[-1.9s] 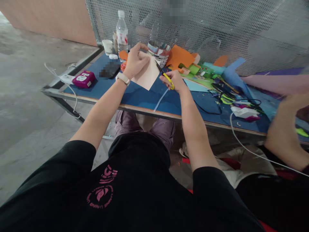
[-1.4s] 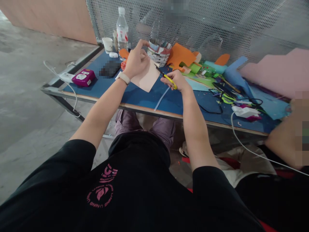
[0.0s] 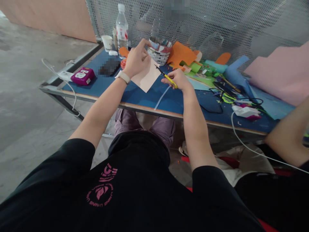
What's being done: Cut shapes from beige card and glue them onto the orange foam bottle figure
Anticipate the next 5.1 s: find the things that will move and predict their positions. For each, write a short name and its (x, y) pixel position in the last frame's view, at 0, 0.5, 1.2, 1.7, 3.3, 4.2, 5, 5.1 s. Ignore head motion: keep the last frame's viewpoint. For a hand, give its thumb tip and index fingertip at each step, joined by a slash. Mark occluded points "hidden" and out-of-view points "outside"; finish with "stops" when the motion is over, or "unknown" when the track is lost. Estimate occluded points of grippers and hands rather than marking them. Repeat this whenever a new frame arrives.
yellow-handled scissors: (166, 76) (167, 76) (167, 77) (168, 76) (168, 69) (170, 66) (173, 60) (172, 62)
beige card sheet: (147, 75) (148, 76) (148, 77) (147, 73) (154, 76) (154, 75) (156, 72) (155, 70)
left hand: (149, 61)/(152, 49) (151, 63)/(154, 51) (149, 67)/(154, 53) (149, 55)/(150, 51) (154, 65)/(150, 65) (150, 65)/(151, 62) (154, 58)/(148, 62) (154, 55)/(148, 61)
right hand: (154, 82)/(166, 79) (156, 80)/(168, 81) (154, 80)/(168, 82) (156, 77)/(169, 81) (153, 65)/(168, 72) (155, 63)/(168, 71) (159, 60)/(169, 69) (158, 61)/(168, 69)

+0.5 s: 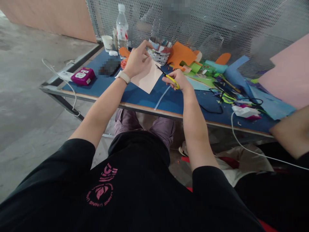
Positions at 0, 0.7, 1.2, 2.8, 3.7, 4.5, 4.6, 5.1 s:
yellow-handled scissors: (167, 76) (167, 77) (168, 76) (168, 69) (170, 66) (173, 61) (172, 62) (163, 71)
beige card sheet: (148, 76) (148, 77) (147, 73) (154, 76) (154, 75) (156, 72) (155, 70) (156, 68)
left hand: (151, 64)/(154, 51) (149, 67)/(154, 53) (149, 55)/(150, 52) (154, 65)/(150, 65) (150, 65)/(151, 62) (154, 58)/(148, 62) (154, 55)/(148, 61) (158, 50)/(149, 60)
right hand: (156, 80)/(168, 81) (154, 80)/(168, 82) (156, 78)/(169, 81) (153, 65)/(168, 73) (156, 63)/(168, 71) (159, 60)/(169, 69) (158, 61)/(168, 69) (150, 72)/(166, 76)

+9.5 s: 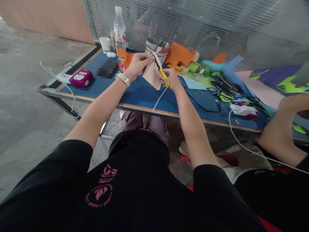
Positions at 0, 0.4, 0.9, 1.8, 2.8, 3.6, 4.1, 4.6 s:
yellow-handled scissors: (161, 70) (162, 70) (162, 72) (161, 74) (172, 64) (166, 67) (170, 65) hidden
beige card sheet: (153, 73) (150, 76) (148, 79) (148, 81) (150, 80) (152, 78) (153, 69) hidden
left hand: (154, 58)/(150, 64) (155, 60)/(149, 62) (152, 62)/(146, 64) (154, 64)/(146, 66) (150, 66)/(148, 68) (150, 66)/(147, 67) (144, 57)/(143, 60) (156, 82)/(154, 81)
right hand: (150, 69)/(161, 80) (150, 71)/(161, 81) (150, 73)/(162, 80) (150, 73)/(160, 79) (152, 64)/(166, 70) (149, 70)/(162, 72) (156, 61)/(166, 69) unknown

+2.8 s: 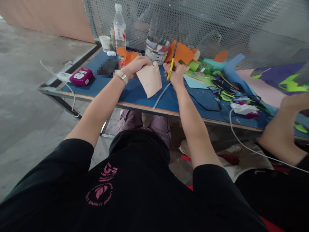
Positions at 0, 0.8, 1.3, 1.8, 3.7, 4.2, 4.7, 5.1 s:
yellow-handled scissors: (172, 63) (166, 66) (170, 63) hidden (197, 67) (200, 66) stops
beige card sheet: (150, 79) (152, 77) (153, 68) hidden (185, 74) stops
left hand: (150, 65)/(148, 67) (150, 65)/(147, 66) (144, 56)/(143, 59) (156, 81)/(154, 80) (164, 88)/(165, 87) (163, 91)/(168, 87) (162, 90)/(166, 87) (164, 86)/(165, 85)
right hand: (152, 63)/(166, 68) (149, 69)/(162, 71) (156, 60)/(166, 68) unknown

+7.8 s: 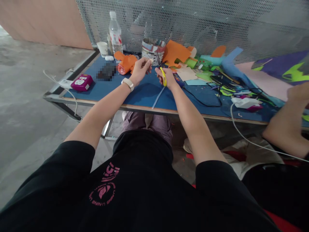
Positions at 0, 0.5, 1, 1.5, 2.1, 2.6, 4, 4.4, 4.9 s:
left hand: (159, 53)/(150, 66) (160, 56)/(150, 66) (161, 61)/(150, 68) (160, 62)/(149, 68) (161, 61)/(150, 68) (161, 61)/(150, 68) (160, 62)/(150, 68) (157, 62)/(149, 68) (155, 58)/(148, 66)
right hand: (149, 66)/(159, 76) (144, 74)/(156, 77) (146, 71)/(159, 80) (146, 72)/(155, 81) (146, 75)/(156, 81) (146, 73)/(155, 81) (145, 73)/(156, 80) (145, 74)/(154, 80) (147, 71)/(151, 81)

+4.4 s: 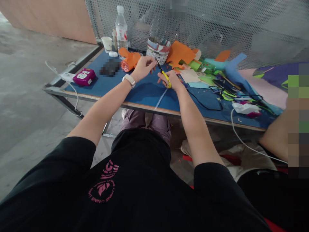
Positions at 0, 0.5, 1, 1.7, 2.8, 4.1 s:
right hand: (149, 72)/(158, 79) (151, 69)/(154, 80) (153, 65)/(151, 79) (154, 66)/(151, 79) (153, 67)/(155, 83) (152, 62)/(153, 70)

